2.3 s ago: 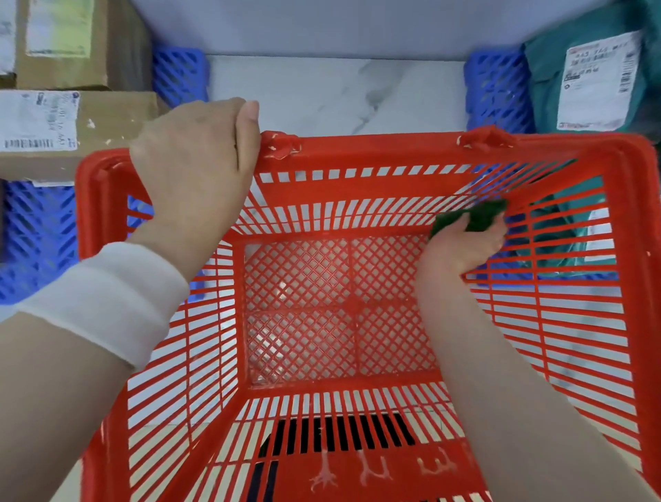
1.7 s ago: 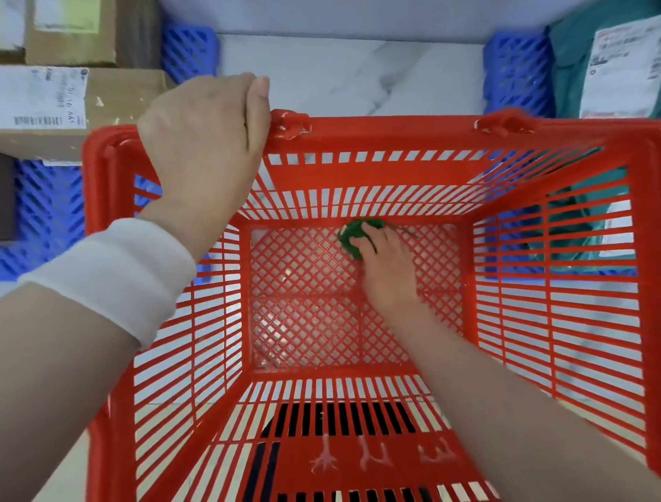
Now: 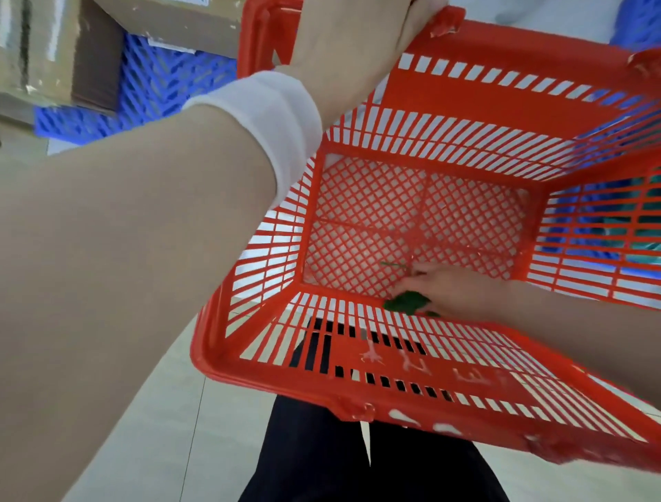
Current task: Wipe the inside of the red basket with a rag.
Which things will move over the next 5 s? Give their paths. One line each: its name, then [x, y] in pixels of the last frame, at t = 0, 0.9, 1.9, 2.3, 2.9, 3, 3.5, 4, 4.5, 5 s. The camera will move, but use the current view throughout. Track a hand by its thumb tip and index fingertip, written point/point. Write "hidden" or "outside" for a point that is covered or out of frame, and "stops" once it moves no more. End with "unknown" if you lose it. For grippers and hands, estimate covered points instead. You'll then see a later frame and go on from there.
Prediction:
red plastic basket: hidden [408, 236] [405, 241] [395, 239] [502, 241] [492, 244] [492, 242] [510, 242] [522, 242] [505, 247]
green rag: hidden [408, 248] [459, 264] [488, 280] [525, 213] [520, 220] [510, 285] [590, 222] outside outside

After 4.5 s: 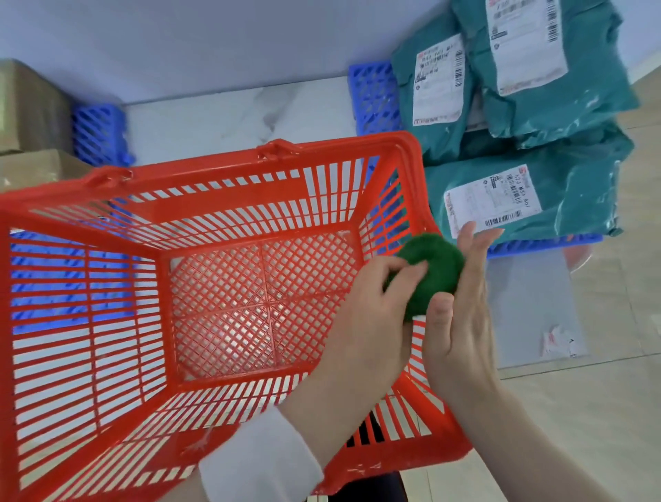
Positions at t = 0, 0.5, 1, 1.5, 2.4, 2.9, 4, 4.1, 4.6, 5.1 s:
red plastic basket: [232, 311] [229, 318] [210, 336] [210, 336] [224, 301] [225, 304] [227, 305] [228, 303] [225, 310] [224, 311]
green rag: [429, 271] [434, 302] [363, 459] outside [387, 459] [361, 414] outside [269, 463] [245, 473] outside
left hand: [407, 299]/[419, 260] [405, 326]/[429, 290] [353, 438]/[369, 417] outside [117, 485]/[108, 451] [117, 483]/[112, 452] [129, 489]/[122, 456] stops
right hand: [441, 282]/[484, 221] [462, 288]/[491, 230] [456, 409]/[431, 372] outside [388, 484]/[386, 427] [358, 390]/[381, 383] outside/[249, 453] outside/[262, 430] [187, 477]/[244, 436] outside/[168, 436]

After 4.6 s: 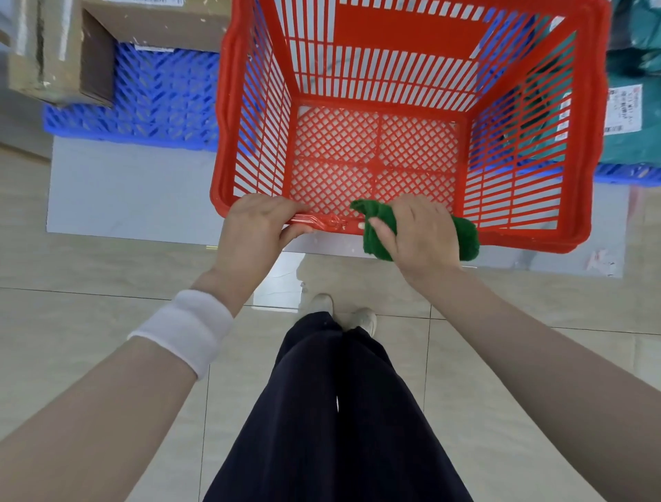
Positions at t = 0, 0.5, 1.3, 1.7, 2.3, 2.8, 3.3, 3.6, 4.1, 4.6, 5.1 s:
red plastic basket: [398, 119] [397, 120] [396, 125] [397, 126] [395, 126] [396, 122] [401, 118] [403, 121] [398, 128] [388, 113] [381, 124]
green rag: [403, 232] [368, 224] [368, 226] [360, 225] [402, 227] [426, 227] [431, 229] [420, 213] [479, 213] [351, 217] [330, 214]
left hand: [312, 227]/[301, 209] [310, 227]/[299, 211] [312, 225]/[301, 207] [312, 225]/[302, 203] [312, 226]/[302, 206] [314, 224]/[301, 202] [312, 222]/[299, 200] [310, 227]/[299, 207] [271, 199]/[266, 224] [290, 202]/[303, 200] [289, 206]/[298, 207]
right hand: [370, 216]/[394, 217] [363, 229]/[372, 176] [367, 239]/[355, 202] [346, 228]/[350, 210] [379, 214]/[381, 216] [409, 205]/[419, 218] [420, 237]/[413, 204] [413, 215]/[429, 199] [466, 207]/[465, 208] [351, 213]/[343, 219] [330, 213]/[317, 214]

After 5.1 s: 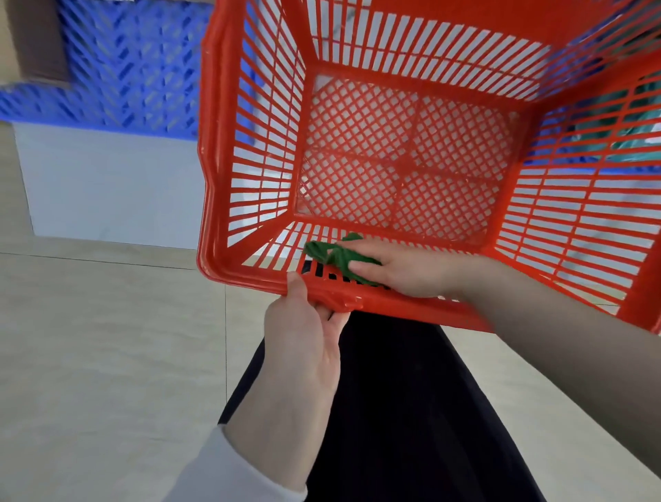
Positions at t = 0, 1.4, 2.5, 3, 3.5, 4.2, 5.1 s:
red plastic basket: [418, 155] [410, 158] [415, 156] [414, 157] [412, 157] [417, 159] [436, 158]
green rag: [346, 259] [337, 260] [374, 253] [393, 250] [368, 263] [348, 256] [458, 273]
left hand: [297, 267]/[308, 263] [305, 270]/[315, 264] [302, 275]/[314, 278] unknown
right hand: [347, 263]/[330, 252] [344, 272]/[316, 254] [366, 250]/[355, 250] [385, 249]/[369, 246] [366, 268]/[346, 262] [349, 261]/[327, 251] [455, 273]/[441, 269]

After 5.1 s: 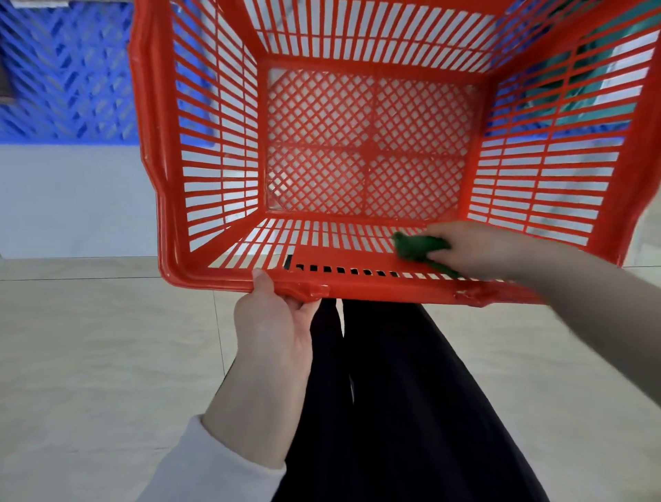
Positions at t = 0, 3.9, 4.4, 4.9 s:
red plastic basket: [382, 140] [385, 134] [371, 137] [361, 138]
green rag: [421, 252] [374, 223] [336, 200] [367, 216]
left hand: [263, 261]/[274, 260] [263, 260]/[266, 264] [259, 272]/[278, 286] [269, 264]/[277, 261]
right hand: [418, 251]/[407, 249] [373, 224]/[353, 210] [337, 209]/[320, 186] [367, 215]/[343, 210]

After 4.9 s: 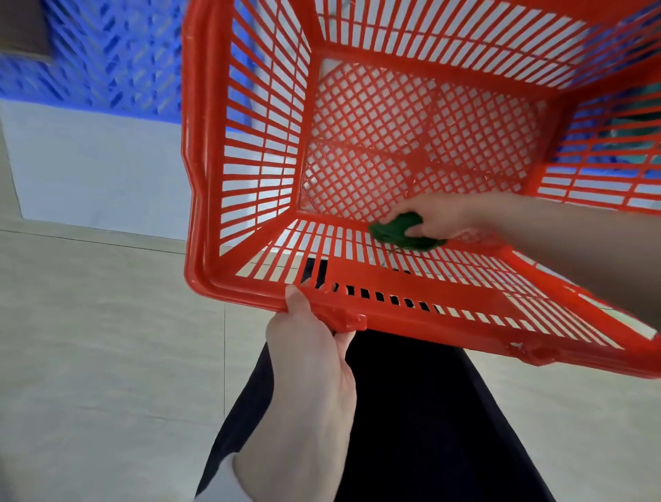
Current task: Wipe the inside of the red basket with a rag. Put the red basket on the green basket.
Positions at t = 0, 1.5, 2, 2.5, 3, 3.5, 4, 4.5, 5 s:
red plastic basket: [429, 157] [486, 152] [480, 159] [483, 167] [487, 177] [487, 177] [493, 164] [484, 195] [296, 357]
green rag: [403, 232] [518, 345] [503, 334] [570, 350] outside outside outside outside outside
left hand: [297, 278]/[306, 277] [310, 285]/[308, 270] [313, 260]/[307, 262] [311, 281]/[313, 264] [295, 363]/[322, 347] [141, 118]/[131, 108] [174, 79]/[196, 121] [148, 130]/[200, 173] outside
right hand: [403, 231]/[378, 222] [516, 376]/[472, 332] [515, 352]/[513, 330] [528, 348]/[573, 340] outside outside outside outside outside

